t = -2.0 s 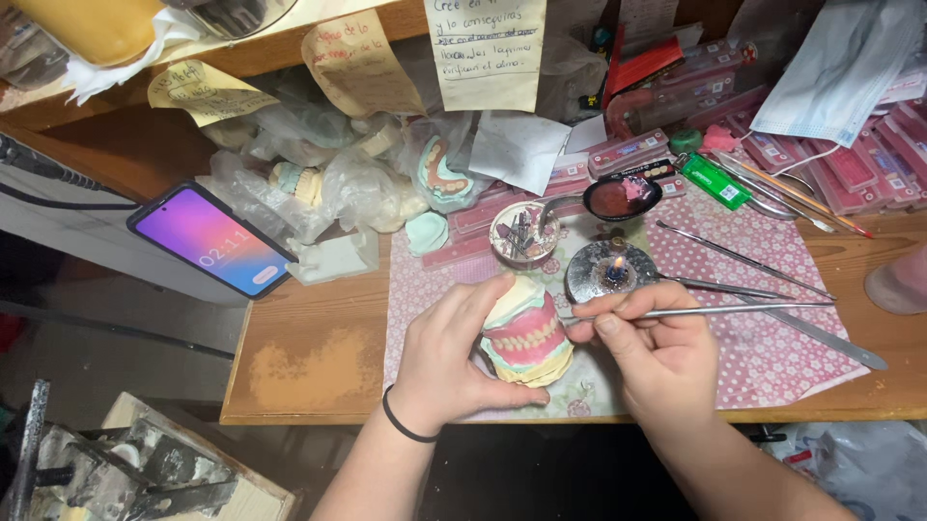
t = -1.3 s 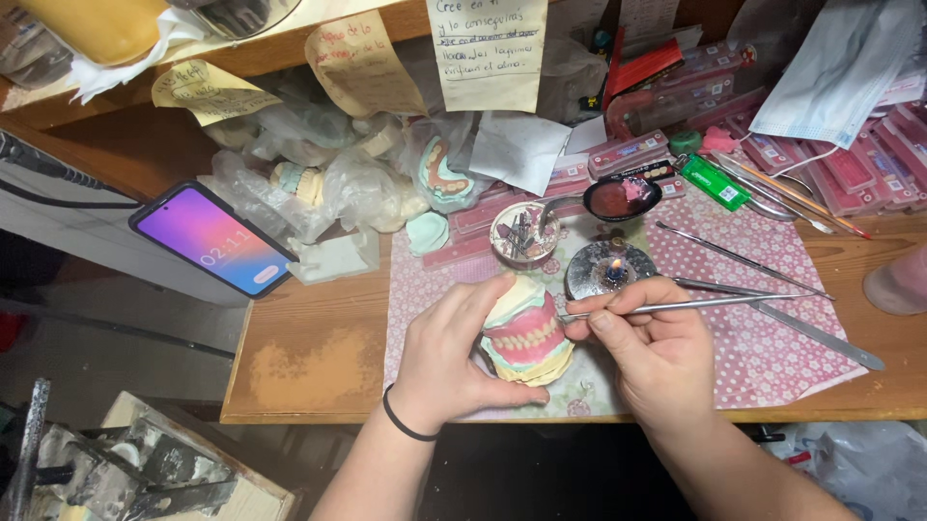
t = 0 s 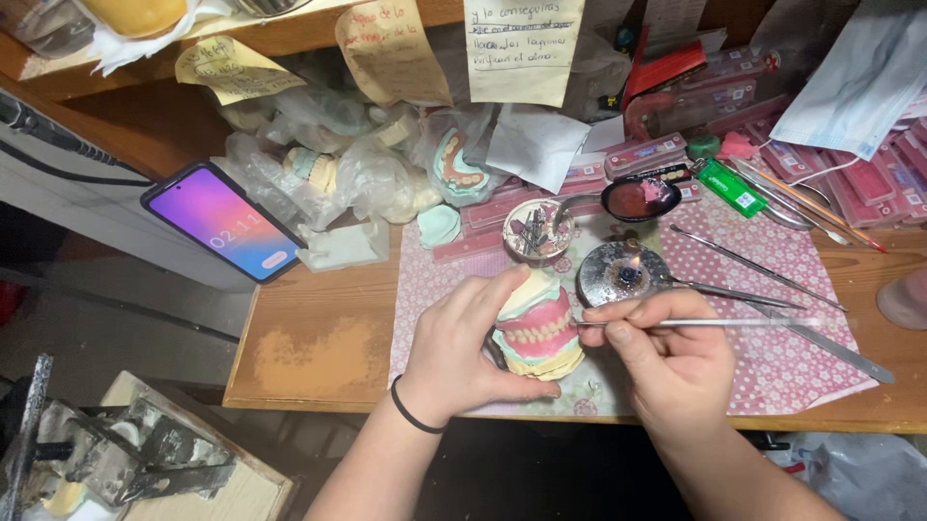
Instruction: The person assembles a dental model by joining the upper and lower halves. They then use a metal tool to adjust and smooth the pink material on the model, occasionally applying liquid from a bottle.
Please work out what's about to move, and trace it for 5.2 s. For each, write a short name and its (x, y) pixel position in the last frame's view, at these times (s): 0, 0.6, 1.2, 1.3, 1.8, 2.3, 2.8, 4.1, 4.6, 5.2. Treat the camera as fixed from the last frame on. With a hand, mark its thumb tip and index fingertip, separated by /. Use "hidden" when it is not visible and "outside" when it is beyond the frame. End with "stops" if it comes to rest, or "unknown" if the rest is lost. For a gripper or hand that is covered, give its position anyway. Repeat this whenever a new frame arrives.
long metal wax spatula: (701, 323) (710, 355) (710, 361) (709, 364) (708, 376) (707, 377) (691, 336) (711, 315) (710, 316) (708, 306)
right hand: (615, 328)/(639, 322) (598, 334)/(621, 334) (599, 338)/(616, 337) (596, 338)/(614, 341) (598, 346)/(614, 345) (599, 343)/(612, 346) (605, 330)/(629, 331) (613, 316)/(635, 318) stops

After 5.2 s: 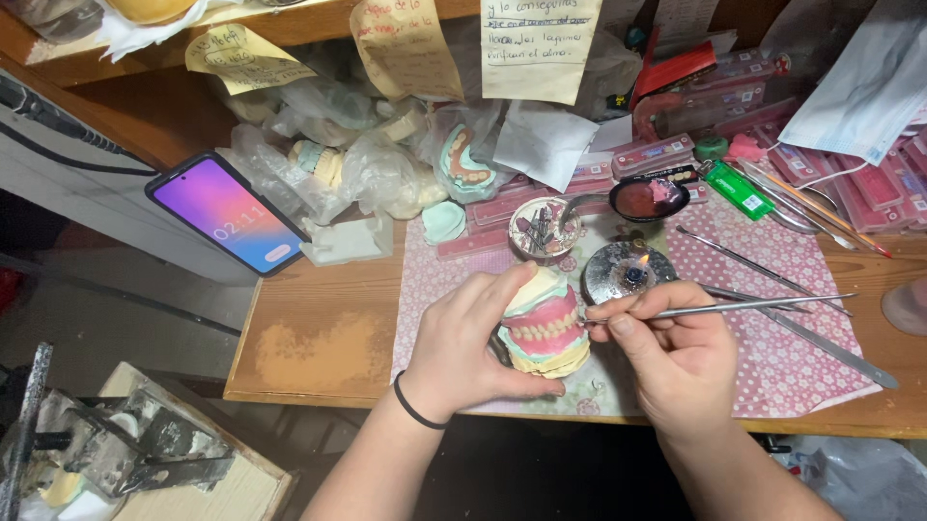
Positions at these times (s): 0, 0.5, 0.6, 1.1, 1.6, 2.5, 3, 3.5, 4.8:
long metal wax spatula: (717, 308) (721, 311) (722, 308) (804, 218) (786, 140) (717, 334) (701, 355) stops
right hand: (616, 319)/(639, 314) (621, 327)/(642, 322) (628, 323)/(647, 321) (720, 222)/(745, 210) (712, 188)/(710, 185) (614, 325)/(637, 322) (594, 324)/(616, 328) (591, 326)/(610, 330) (590, 326)/(609, 330)

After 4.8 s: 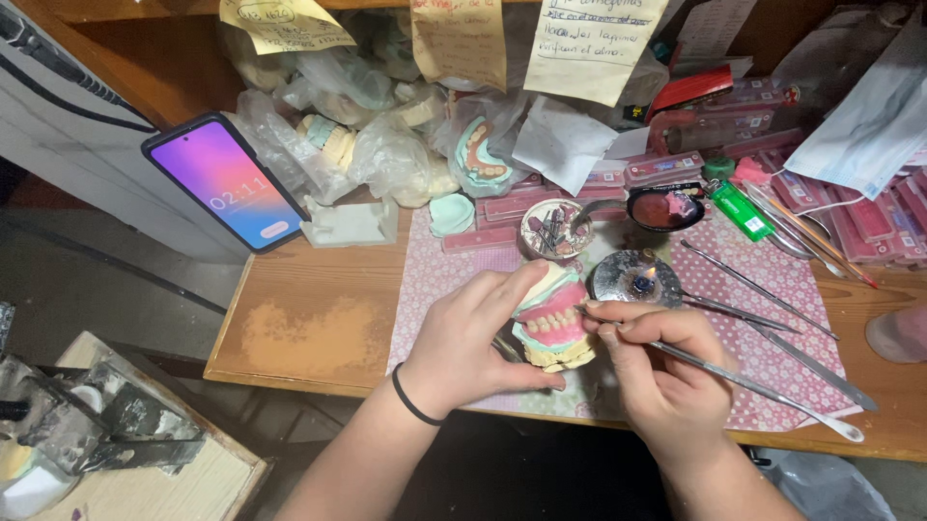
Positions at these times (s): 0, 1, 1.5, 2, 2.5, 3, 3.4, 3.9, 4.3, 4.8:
long metal wax spatula: (720, 372) (740, 330) (732, 321) (726, 319) (730, 330) (732, 331) (713, 365) (707, 366) (710, 360) (704, 371)
right hand: (610, 331)/(630, 336) (624, 312)/(651, 315) (629, 310)/(656, 312) (625, 313)/(652, 313) (617, 313)/(642, 316) (627, 317)/(655, 320) (603, 326)/(627, 333) (598, 326)/(620, 334) (602, 322)/(625, 332) (600, 326)/(616, 335)

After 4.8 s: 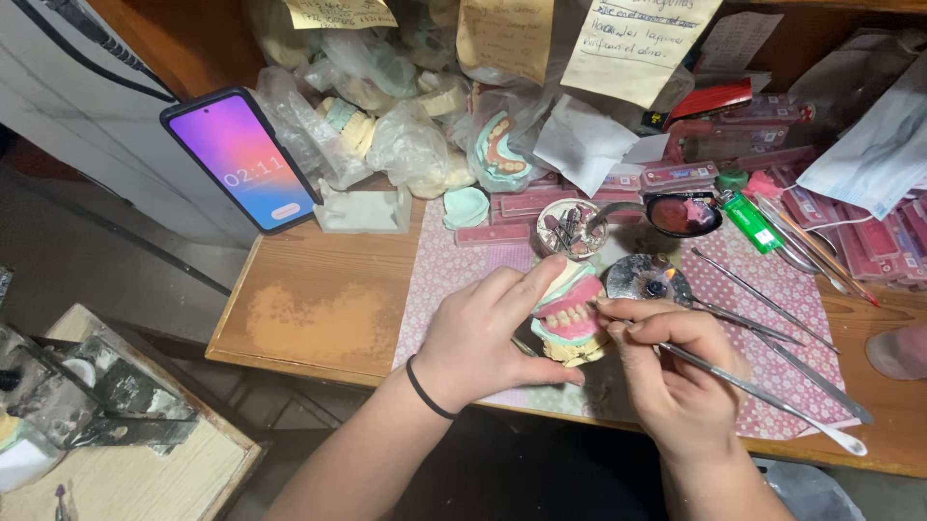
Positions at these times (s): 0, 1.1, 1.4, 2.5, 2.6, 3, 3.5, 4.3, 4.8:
dental model with pink wax gums and teeth: (568, 313) (569, 312) (569, 312) (577, 307) (577, 307) (580, 313) (587, 314) stops
long metal wax spatula: (727, 378) (742, 361) (737, 355) (719, 375) (707, 353) (744, 362) (740, 366) (743, 351) (748, 345)
left hand: (579, 387)/(559, 262) (579, 387)/(559, 262) (580, 386)/(559, 262) (588, 383)/(572, 257) (587, 383)/(571, 257) (577, 383)/(578, 259) (581, 385)/(585, 263) stops
right hand: (622, 328)/(639, 338) (626, 323)/(649, 333) (624, 321)/(646, 327) (616, 327)/(635, 339) (624, 329)/(648, 338) (639, 325)/(664, 336) (636, 325)/(658, 336) (644, 319)/(669, 329) (646, 318)/(674, 326)

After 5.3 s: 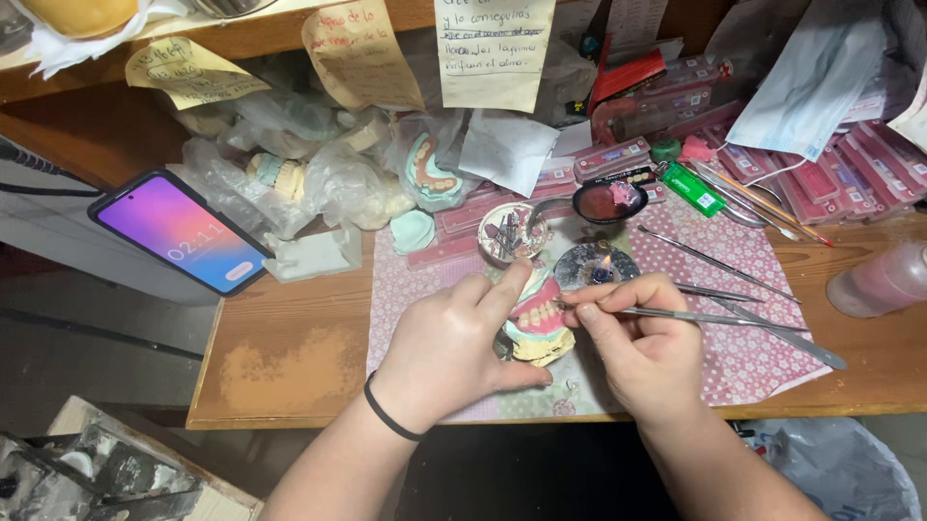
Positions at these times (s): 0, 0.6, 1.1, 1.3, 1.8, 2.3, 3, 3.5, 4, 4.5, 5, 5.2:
long metal wax spatula: (681, 317) (662, 314) (673, 334) (669, 337) (664, 337) (670, 340) (660, 346) (650, 354) (660, 344) (654, 356) (663, 347) (666, 344)
right hand: (586, 307)/(612, 312) (585, 312)/(609, 312) (573, 318)/(598, 322) (574, 318)/(596, 324) (569, 325)/(591, 331) (574, 319)/(594, 327) (564, 327)/(586, 333) (557, 331)/(577, 338) (565, 322)/(584, 331) (560, 332)/(583, 338) (566, 329)/(586, 335) (569, 323)/(592, 330)

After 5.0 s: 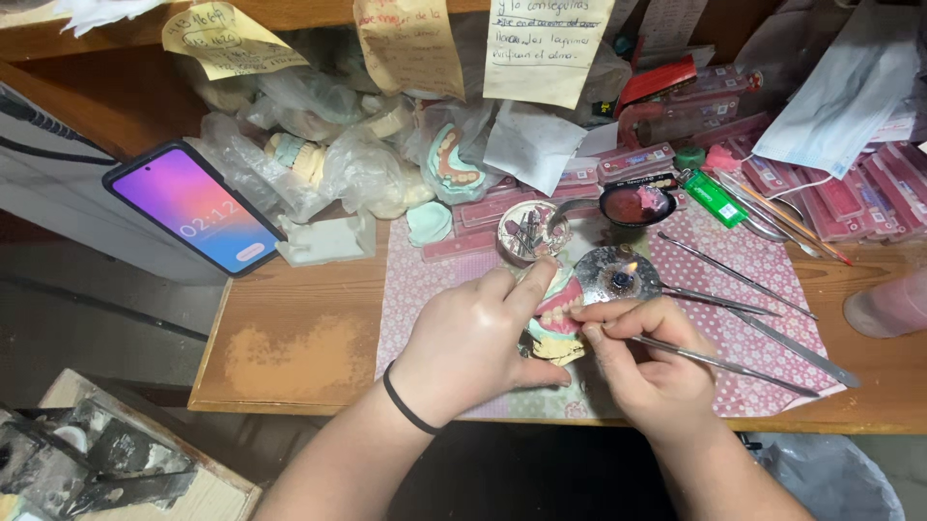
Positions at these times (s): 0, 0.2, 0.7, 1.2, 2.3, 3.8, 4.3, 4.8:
long metal wax spatula: (692, 356) (695, 353) (679, 364) (669, 377) (689, 351) (701, 337) stops
right hand: (592, 331)/(612, 339) (595, 326)/(619, 334) (577, 336)/(604, 343) (574, 339)/(595, 347) (589, 329)/(609, 337) (599, 324)/(626, 327) stops

